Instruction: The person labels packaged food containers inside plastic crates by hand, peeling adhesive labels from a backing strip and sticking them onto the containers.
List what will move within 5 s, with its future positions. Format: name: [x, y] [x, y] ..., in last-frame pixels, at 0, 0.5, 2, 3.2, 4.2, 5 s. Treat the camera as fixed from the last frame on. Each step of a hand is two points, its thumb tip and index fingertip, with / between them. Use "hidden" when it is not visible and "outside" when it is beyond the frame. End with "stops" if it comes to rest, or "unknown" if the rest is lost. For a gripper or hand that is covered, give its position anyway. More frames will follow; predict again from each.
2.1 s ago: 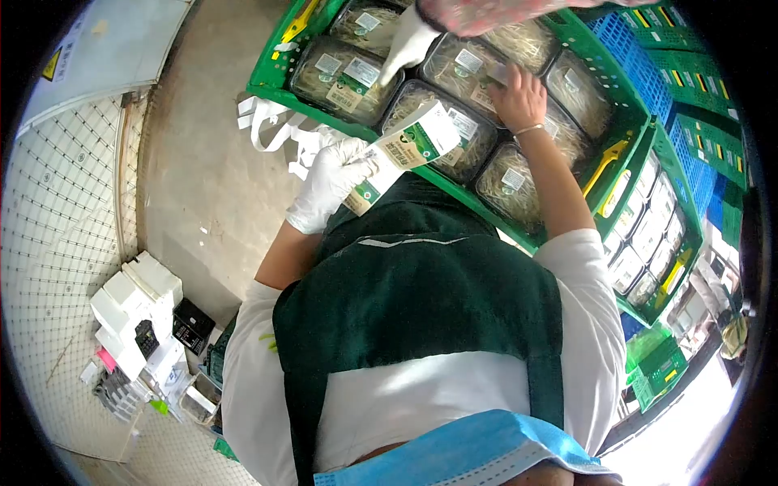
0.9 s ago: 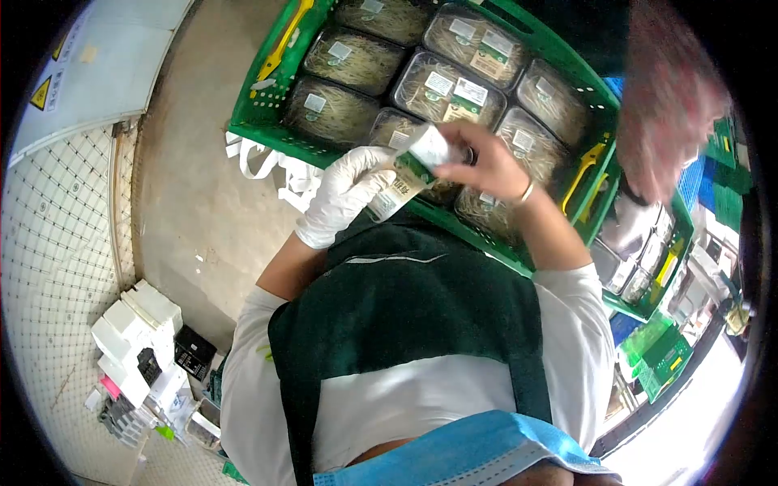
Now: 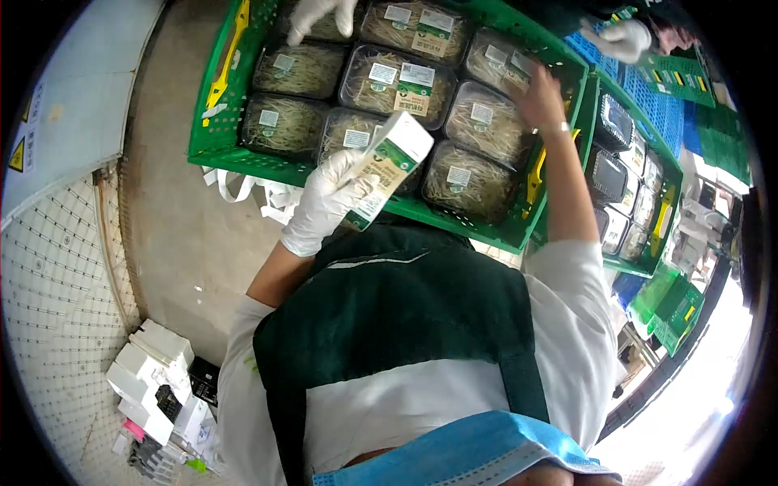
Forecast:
backing strip of labels: [384, 170] [424, 188] [356, 213] [220, 224] [223, 183] [244, 149]
green and beige adhesive label: [395, 152] [499, 128] [500, 140] hidden hidden hidden
green and beige adhesive label: hidden [440, 172] [479, 197] hidden hidden hidden
green and beige adhesive label: hidden hidden [393, 180] [290, 126] stops
green and beige adhesive label: hidden hidden hidden [269, 193] [302, 69] [302, 69]
green and beige adhesive label: hidden hidden hidden hidden [237, 165] [307, 13]
left hand: [374, 179]/[376, 169] [412, 196]/[402, 195] [343, 215]/[347, 198] [219, 222]/[222, 211] [222, 177]/[227, 171] [241, 165]/[247, 161]
right hand: [507, 85]/[525, 61] [517, 128]/[525, 118] [468, 188]/[484, 153] [234, 205]/[224, 186] [240, 171]/[236, 155] [305, 14]/outside

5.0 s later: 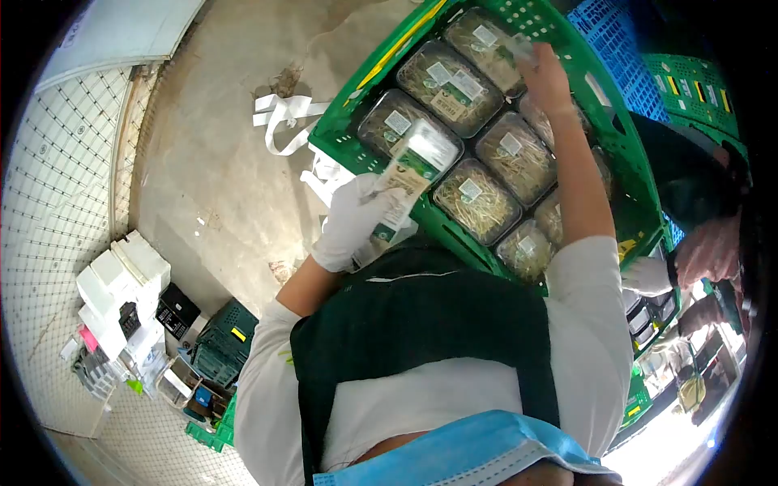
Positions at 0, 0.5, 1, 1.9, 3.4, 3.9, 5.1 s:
backing strip of labels: [405, 180] [436, 211] [481, 224] [490, 254] [399, 255] [405, 257] [472, 277]
green and beige adhesive label: [417, 160] [457, 187] [569, 144] stops
green and beige adhesive label: hidden hidden [483, 199] [543, 185] [531, 166] stops
green and beige adhesive label: hidden hidden hidden [510, 233] [486, 212] [489, 216] [495, 213]
green and beige adhesive label: hidden hidden hidden hidden [403, 244] [405, 252] [559, 269]
left hand: [399, 199]/[399, 192] [428, 215]/[430, 194] [477, 225]/[476, 219] [488, 261]/[478, 257] [401, 250]/[406, 238] [405, 257]/[409, 246] [471, 275]/[474, 264]
right hand: [510, 60]/[523, 50] [494, 185]/[482, 158] [580, 144]/[590, 130] [563, 195]/[571, 190] [493, 219]/[502, 204] [481, 224]/[486, 200] [568, 264]/[575, 254]

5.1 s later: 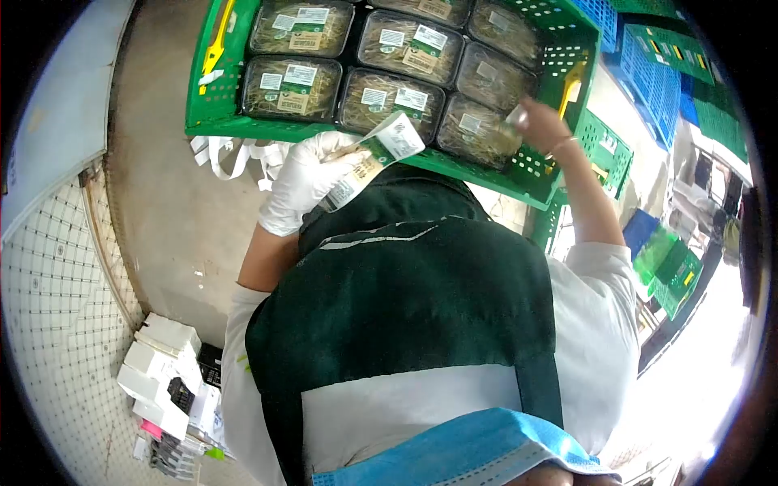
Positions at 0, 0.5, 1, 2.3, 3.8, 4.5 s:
backing strip of labels: [368, 160] [385, 156] [383, 144] [343, 135] [405, 222] [544, 321]
green and beige adhesive label: [508, 128] [493, 132] stops
green and beige adhesive label: [387, 146] [390, 152] [514, 86] stops
green and beige adhesive label: hidden hidden [401, 127] [354, 114] [522, 42] hidden
green and beige adhesive label: hidden hidden hidden hidden [406, 212] [537, 300]
left hand: [362, 158]/[363, 147] [379, 148]/[384, 140] [372, 145]/[374, 143] [325, 141]/[331, 134] [397, 229]/[396, 220] [549, 320]/[552, 303]
right hand: [514, 116]/[516, 103] [444, 153]/[447, 132] [525, 81]/[525, 64] [497, 95]/[506, 64] [505, 40]/[515, 19] [556, 321]/[556, 314]

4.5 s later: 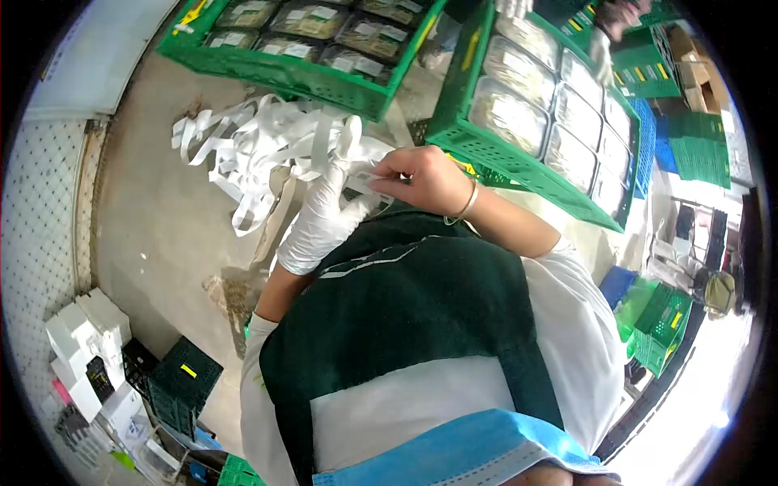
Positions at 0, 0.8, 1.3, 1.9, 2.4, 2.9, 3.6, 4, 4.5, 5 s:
backing strip of labels: [355, 180] [537, 165] [523, 138] [538, 136] [539, 113] [545, 111] [574, 138] [571, 144] [590, 163] [583, 178]
green and beige adhesive label: [365, 180] [523, 127] stops
green and beige adhesive label: hidden [531, 167] [537, 81] [540, 80] [540, 80] [540, 80] [540, 80] [540, 80] [540, 80] hidden
green and beige adhesive label: hidden hidden [533, 125] [544, 133] [548, 105] [569, 54] [567, 48] [567, 48] [567, 48] hidden
green and beige adhesive label: hidden hidden hidden hidden hidden [540, 101] [569, 137] [591, 91] stops
green and beige adhesive label: hidden hidden hidden hidden hidden hidden hidden [567, 135] [585, 160] [586, 126]
left hand: [376, 194]/[357, 137] [535, 152]/[534, 136] [520, 139]/[514, 131] [533, 121]/[533, 117] [534, 100]/[534, 84] [549, 108]/[545, 104] [575, 129]/[571, 118] [570, 147]/[568, 144] [595, 155]/[594, 152] [578, 186]/[578, 180]
right hand: [383, 186]/[383, 178] [549, 133]/[555, 114] [542, 77]/[546, 66] [554, 134]/[550, 117] [557, 105]/[551, 95] [573, 53]/[573, 45] [588, 128]/[589, 120] [594, 85]/[600, 75] [597, 166]/[596, 157] [589, 129]/[599, 112]

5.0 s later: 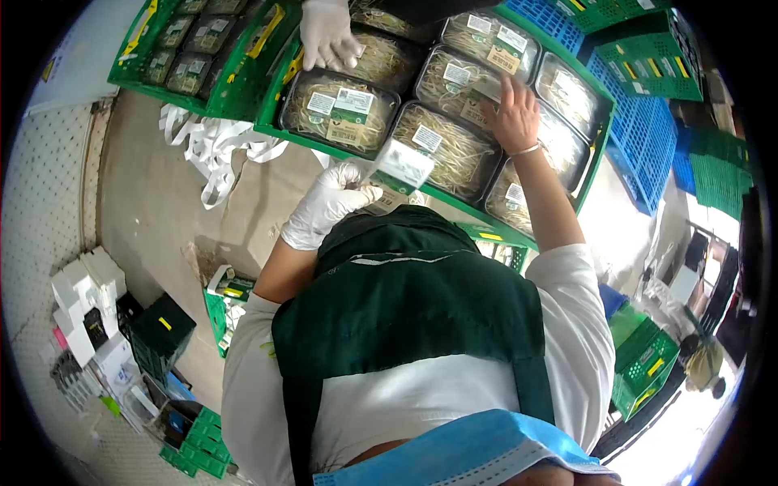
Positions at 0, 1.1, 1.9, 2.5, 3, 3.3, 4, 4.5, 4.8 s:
backing strip of labels: [394, 180] [391, 193] [470, 228] [506, 237] [512, 224] [484, 217] [500, 211] [459, 189] [456, 191]
green and beige adhesive label: [399, 174] [469, 127] [463, 163] [463, 163] [463, 163] [463, 163] hidden hidden hidden
green and beige adhesive label: hidden [409, 174] [508, 207] [535, 214] [553, 219] stops
green and beige adhesive label: hidden hidden hidden [528, 226] [595, 164] [562, 159] stops
green and beige adhesive label: hidden hidden hidden hidden [558, 243] [527, 229] [547, 229] [587, 112] [602, 122]
left hand: [377, 191]/[382, 183] [395, 189]/[392, 176] [473, 228]/[462, 221] [500, 236]/[505, 215] [512, 226]/[508, 222] [477, 220]/[476, 216] [501, 204]/[498, 197] [452, 192]/[453, 183] [439, 193]/[441, 174]
right hand: [482, 104]/[498, 78] [491, 127]/[493, 117] [531, 204]/[534, 195] [548, 234]/[561, 207] [597, 168]/[607, 161] [558, 160]/[574, 141] [517, 209]/[520, 196] [585, 106]/[598, 93] [505, 164]/[499, 145]

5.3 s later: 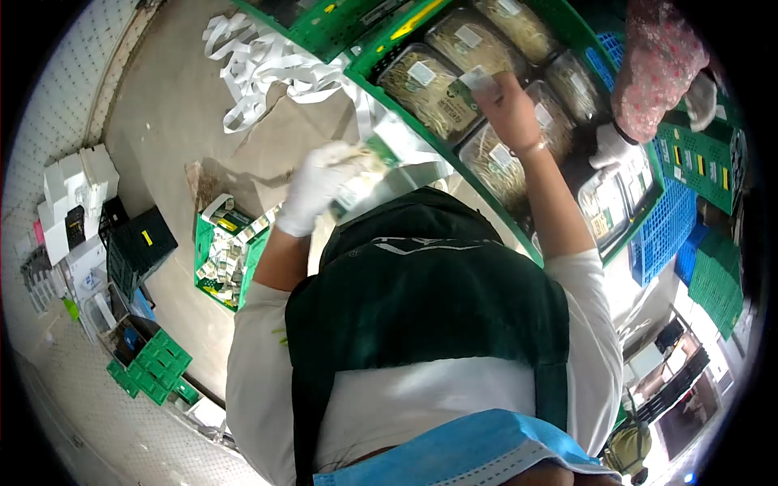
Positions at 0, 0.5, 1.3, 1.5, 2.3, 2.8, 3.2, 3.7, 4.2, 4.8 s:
backing strip of labels: [365, 173] [384, 140] [406, 122] [422, 114] [452, 113] [510, 156] [518, 179] [520, 201] [500, 217] [444, 200]
green and beige adhesive label: [469, 90] [444, 96] [444, 96] [444, 96] [444, 96] [444, 96] [444, 96] [444, 96] hidden hidden
green and beige adhesive label: [379, 152] [410, 128] [492, 58] [492, 58] [492, 58] [492, 58] [492, 58] hidden hidden hidden
green and beige adhesive label: hidden hidden [423, 117] [433, 118] [526, 29] [526, 29] hidden hidden hidden hidden
green and beige adhesive label: hidden hidden hidden hidden [469, 100] [601, 111] [592, 109] stops
green and beige adhesive label: hidden hidden hidden hidden hidden [519, 145] [525, 167] [580, 157] [562, 148] [562, 148]
green and beige adhesive label: hidden hidden hidden hidden hidden hidden hidden [541, 190] [526, 202] [519, 186]
left hand: [371, 164]/[374, 161] [381, 148]/[383, 137] [400, 127]/[404, 115] [423, 116]/[426, 109] [447, 113]/[453, 102] [508, 156]/[509, 155] [511, 181]/[516, 165] [513, 204]/[509, 199] [483, 216]/[487, 201] [436, 204]/[439, 197]
right hand: [473, 100]/[486, 91] [420, 138]/[423, 117] [473, 82]/[487, 64] [447, 120]/[448, 105] [499, 95]/[494, 77] [604, 109]/[613, 106] [572, 146]/[579, 130] [591, 157]/[595, 150] [538, 220]/[543, 192] [523, 184]/[538, 171]

